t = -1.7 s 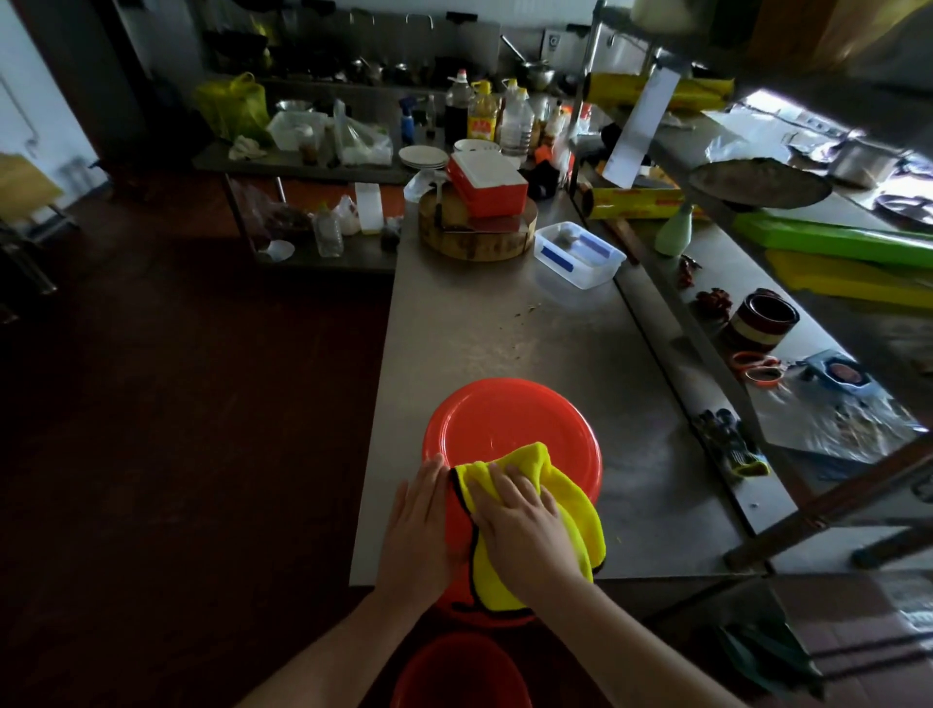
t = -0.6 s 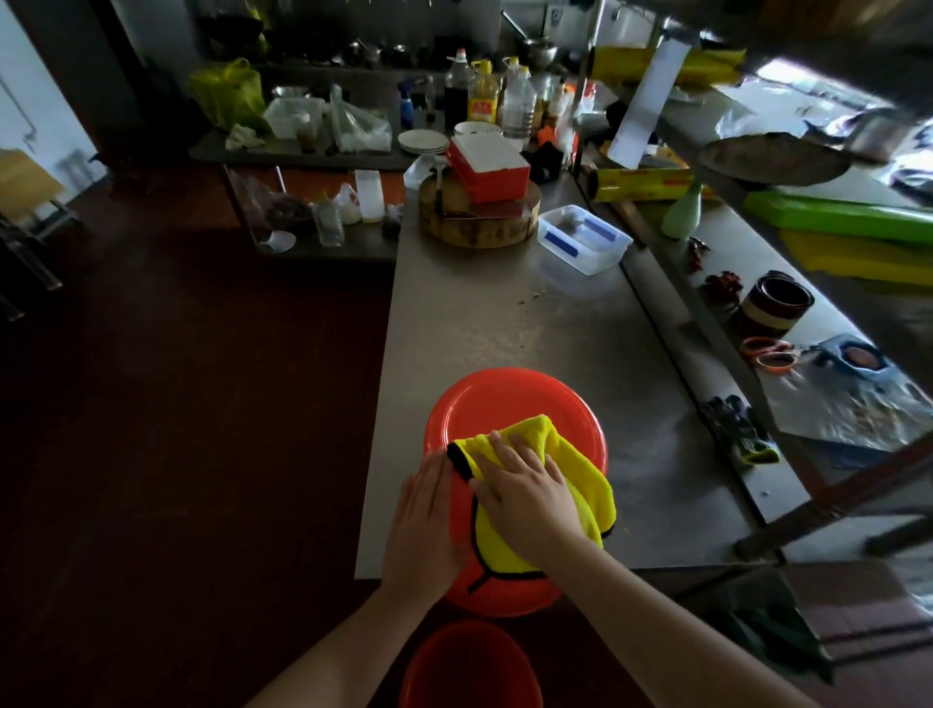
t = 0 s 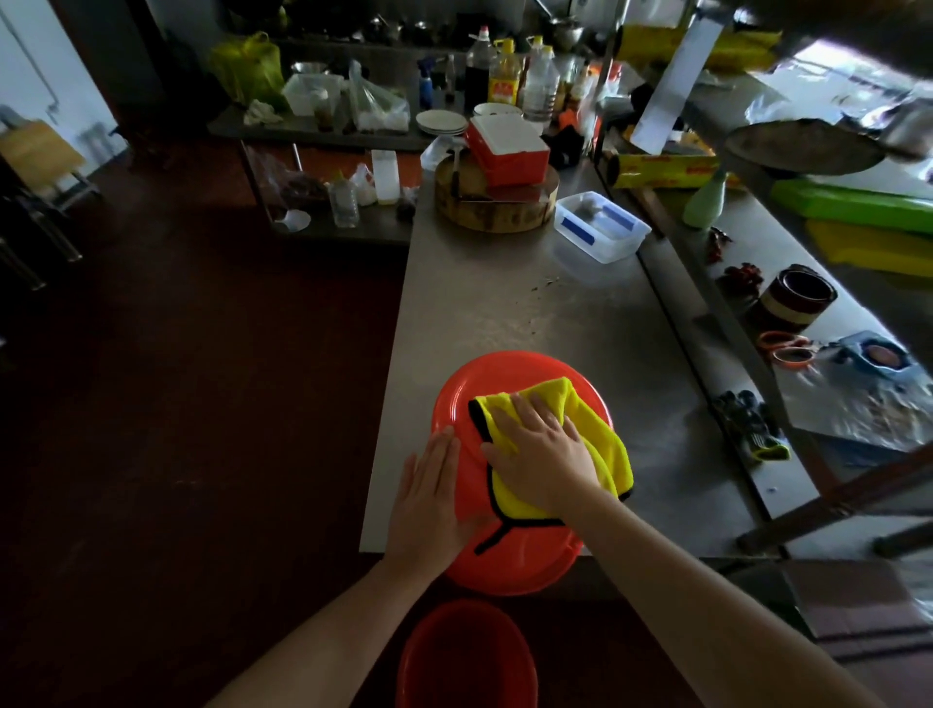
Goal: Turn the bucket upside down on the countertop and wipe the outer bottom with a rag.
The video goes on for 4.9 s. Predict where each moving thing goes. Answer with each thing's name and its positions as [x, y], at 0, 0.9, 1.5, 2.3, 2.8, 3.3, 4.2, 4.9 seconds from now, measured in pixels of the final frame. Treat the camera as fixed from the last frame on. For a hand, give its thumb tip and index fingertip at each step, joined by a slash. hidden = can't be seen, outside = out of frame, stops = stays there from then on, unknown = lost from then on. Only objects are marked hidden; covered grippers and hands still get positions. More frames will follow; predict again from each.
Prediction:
yellow rag with black trim: [553, 451] [565, 432] [567, 441] [582, 473] [589, 449] [563, 503] [537, 416] [606, 455]
right hand: [488, 447]/[498, 405] [505, 411]/[510, 383] [520, 419]/[519, 394] [551, 452]/[547, 428] [561, 435]/[559, 419] [527, 490]/[524, 476] [482, 391]/[480, 372] [569, 423]/[563, 410]

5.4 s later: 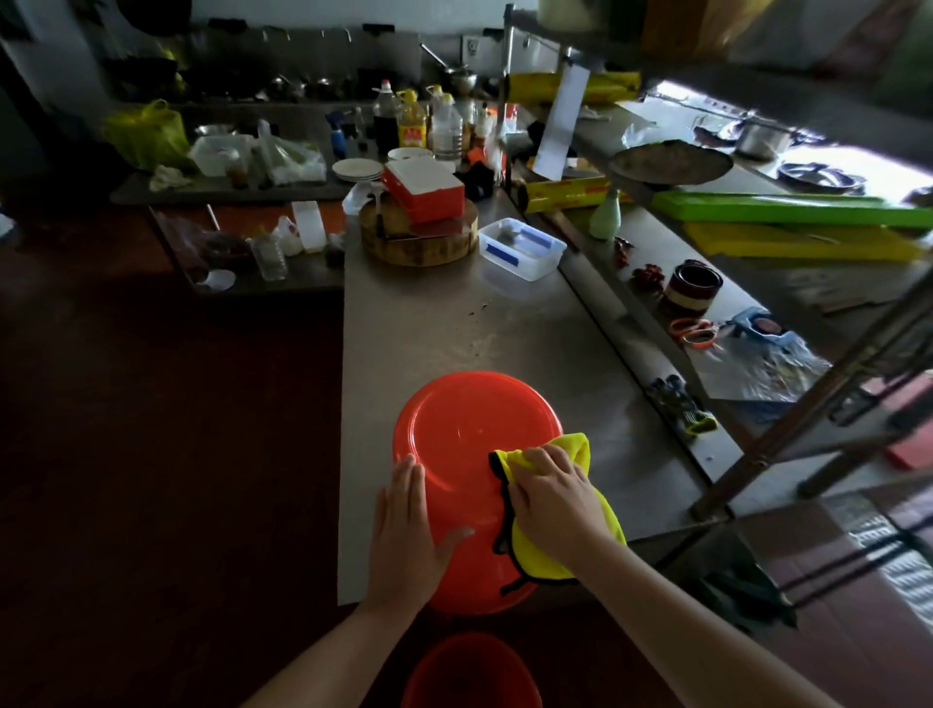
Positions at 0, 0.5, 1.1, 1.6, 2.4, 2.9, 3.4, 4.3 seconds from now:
yellow rag with black trim: [558, 508] [508, 509] [460, 429] [502, 407] [537, 492] [506, 529] [479, 486] [481, 431]
left hand: [473, 522]/[415, 462] [451, 520]/[417, 466] [480, 524]/[412, 454] [476, 523]/[411, 458] [484, 528]/[415, 463] [438, 511]/[394, 453] [408, 506]/[394, 453] [399, 482]/[407, 449]
right hand: [509, 481]/[508, 480] [463, 487]/[457, 477] [398, 417]/[397, 398] [458, 383]/[454, 363] [532, 454]/[536, 429] [475, 528]/[465, 489] [430, 492]/[416, 465] [439, 411]/[428, 383]

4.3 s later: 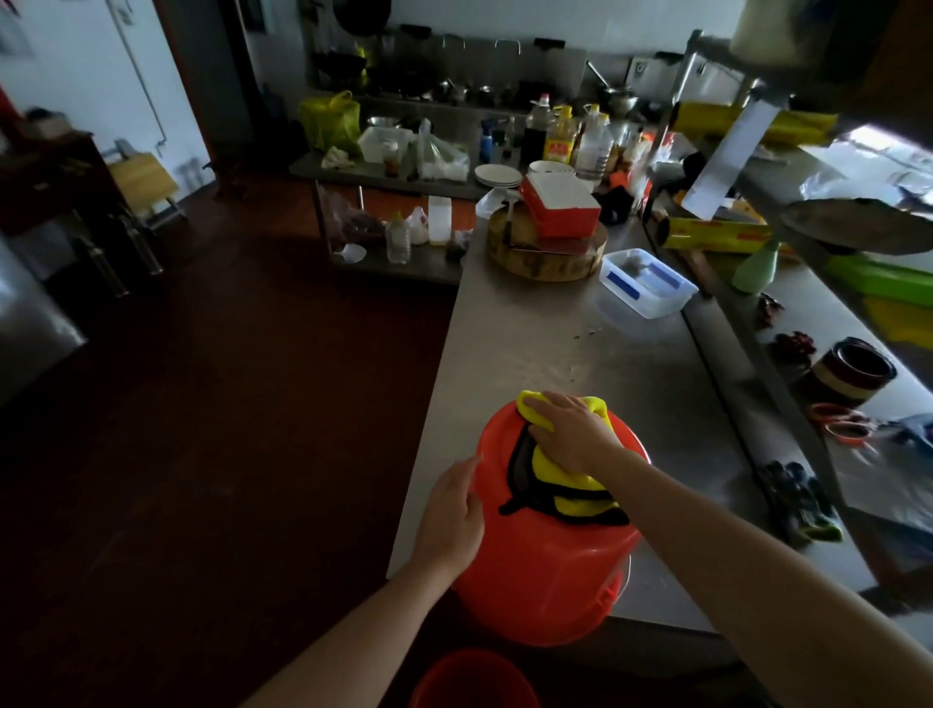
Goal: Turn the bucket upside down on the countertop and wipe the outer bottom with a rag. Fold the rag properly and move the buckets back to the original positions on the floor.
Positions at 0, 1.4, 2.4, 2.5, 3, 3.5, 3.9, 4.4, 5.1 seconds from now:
yellow rag with black trim: [569, 460] [605, 469] [810, 361] [831, 363] [854, 456] [845, 484] [808, 513] [800, 467] [738, 604]
left hand: [478, 484]/[493, 456] [596, 399]/[603, 375] [767, 215]/[763, 198] [793, 233]/[781, 213] [820, 318]/[820, 312] [823, 363]/[834, 358] [774, 408]/[791, 404] [737, 443]/[747, 436] [701, 661]/[708, 664]
right hand: [531, 428]/[526, 397] [644, 423]/[677, 389] [921, 217]/[924, 208] outside outside outside [892, 451]/[879, 446] [845, 462]/[827, 445] [793, 680]/[781, 671]

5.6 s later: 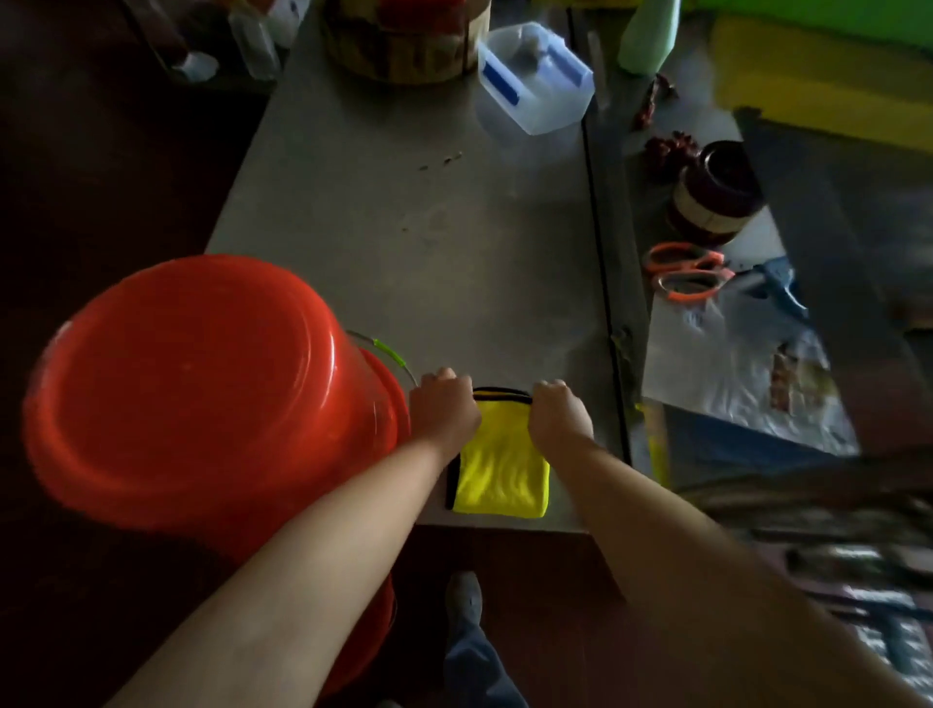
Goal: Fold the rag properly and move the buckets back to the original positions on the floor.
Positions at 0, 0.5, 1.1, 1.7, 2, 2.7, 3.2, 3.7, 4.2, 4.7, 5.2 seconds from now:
red plastic bucket with wire handle: [216, 409] [216, 409] [216, 409] [235, 443] [220, 462] [160, 455] [185, 542] [191, 628] [182, 687] outside outside
left hand: [457, 401]/[463, 395] [489, 471]/[489, 428] [466, 370]/[465, 322] [110, 417]/[30, 342] [67, 489]/outside outside outside/[50, 435] [84, 581]/[50, 449] outside/[18, 572] outside outside
right hand: [550, 407]/[539, 399] [508, 461]/[518, 421] [494, 388]/[497, 370] [218, 448]/[324, 354] [218, 521]/[313, 423] [145, 352]/[210, 389] [25, 508]/[153, 432] [27, 596]/[185, 432] [92, 680]/[151, 637] outside outside

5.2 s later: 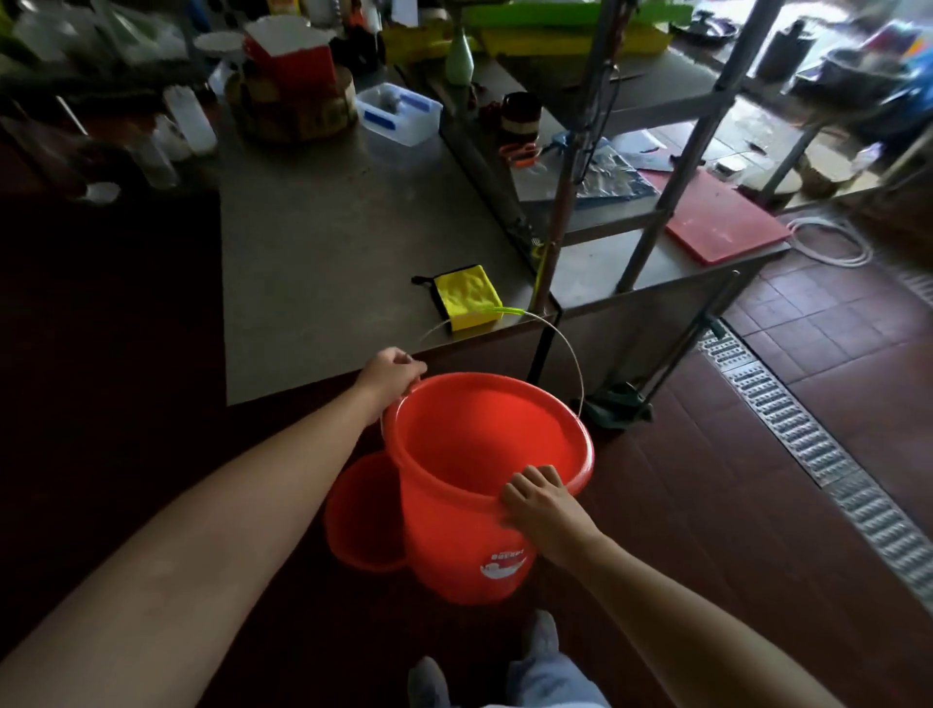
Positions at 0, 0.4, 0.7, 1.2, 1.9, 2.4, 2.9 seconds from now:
red plastic bucket with wire handle: [484, 482] [555, 466] [575, 435] [536, 424] [510, 459] stops
left hand: [423, 367]/[418, 370] [568, 363]/[565, 366] [583, 384]/[580, 388] [542, 408]/[541, 408] [504, 451]/[502, 448] [500, 469]/[494, 457] [506, 513]/[497, 503]
right hand: [498, 516]/[508, 506] [571, 499]/[563, 469] [620, 431]/[617, 425] [581, 410]/[566, 406] [532, 445]/[526, 441] [530, 438]/[533, 452] [540, 511]/[540, 514]

